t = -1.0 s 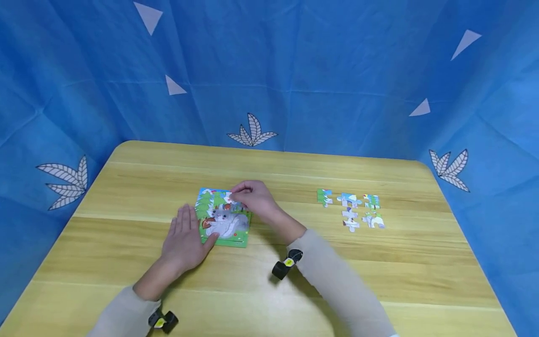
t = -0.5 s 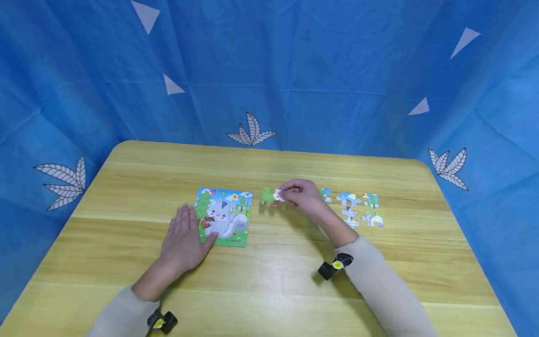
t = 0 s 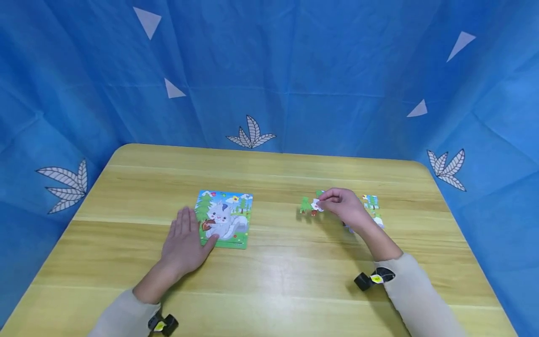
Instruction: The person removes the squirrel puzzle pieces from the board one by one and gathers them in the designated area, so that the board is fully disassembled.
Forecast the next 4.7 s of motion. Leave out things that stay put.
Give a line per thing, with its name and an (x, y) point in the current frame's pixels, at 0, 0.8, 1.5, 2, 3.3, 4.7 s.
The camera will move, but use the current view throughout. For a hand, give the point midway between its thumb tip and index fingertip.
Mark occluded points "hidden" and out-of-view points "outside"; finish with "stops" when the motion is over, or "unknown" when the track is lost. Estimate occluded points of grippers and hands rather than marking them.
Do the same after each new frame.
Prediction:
puzzle piece with green tree and squirrel cheek: (312, 205) (327, 217) stops
right hand: (318, 202) (334, 213) (321, 205) (271, 211) (238, 228) (238, 229)

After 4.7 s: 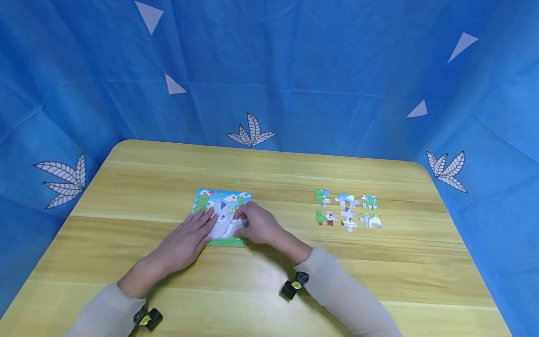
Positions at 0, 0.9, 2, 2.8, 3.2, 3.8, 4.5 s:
corner puzzle piece with tail base and grass: (239, 236) (240, 227) (302, 223) (378, 247) (382, 249) stops
right hand: (237, 227) (238, 222) (303, 212) (378, 234) (381, 238) (381, 236) (345, 221)

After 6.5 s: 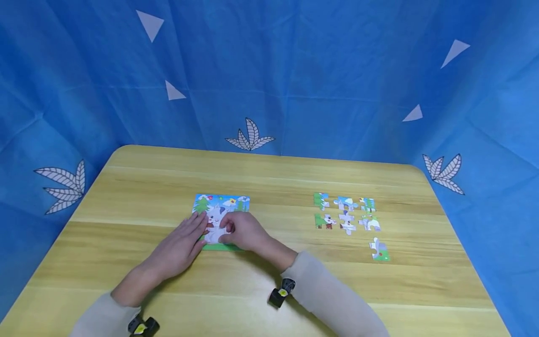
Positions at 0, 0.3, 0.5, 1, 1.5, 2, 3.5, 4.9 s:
edge puzzle piece with white squirrel body: (217, 239) (218, 239) (217, 239) (217, 238) (216, 239) (217, 238) (305, 239) (352, 251)
right hand: (223, 235) (223, 236) (222, 236) (223, 236) (223, 236) (222, 233) (311, 229) (355, 242)

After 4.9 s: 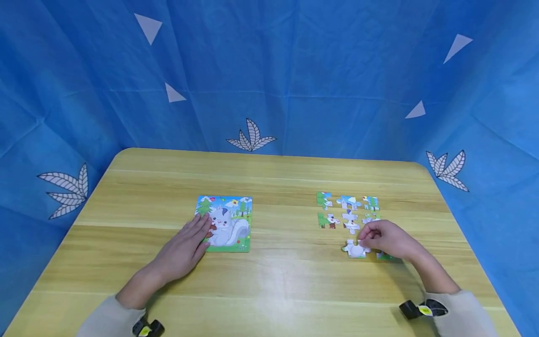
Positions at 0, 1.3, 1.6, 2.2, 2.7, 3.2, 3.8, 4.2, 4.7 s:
right hand: (359, 241) (265, 231) (239, 232) (222, 235) (220, 234) (216, 234) (212, 235) (213, 232) (216, 228)

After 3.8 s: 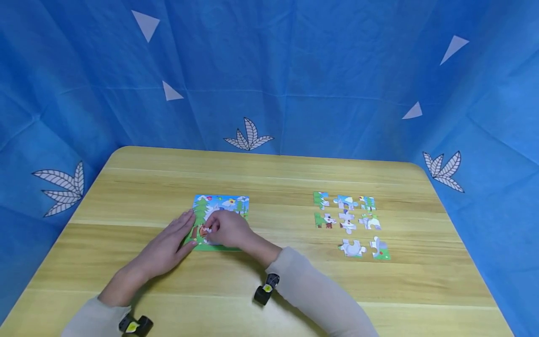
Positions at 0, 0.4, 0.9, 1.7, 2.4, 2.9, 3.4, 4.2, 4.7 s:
corner puzzle piece with trunk and acorn: (202, 237) (202, 237) (200, 233) (269, 220) (320, 242) (326, 244) stops
right hand: (209, 234) (210, 231) (213, 227) (277, 214) (327, 234) (333, 239) (333, 238) (342, 230) (363, 209)

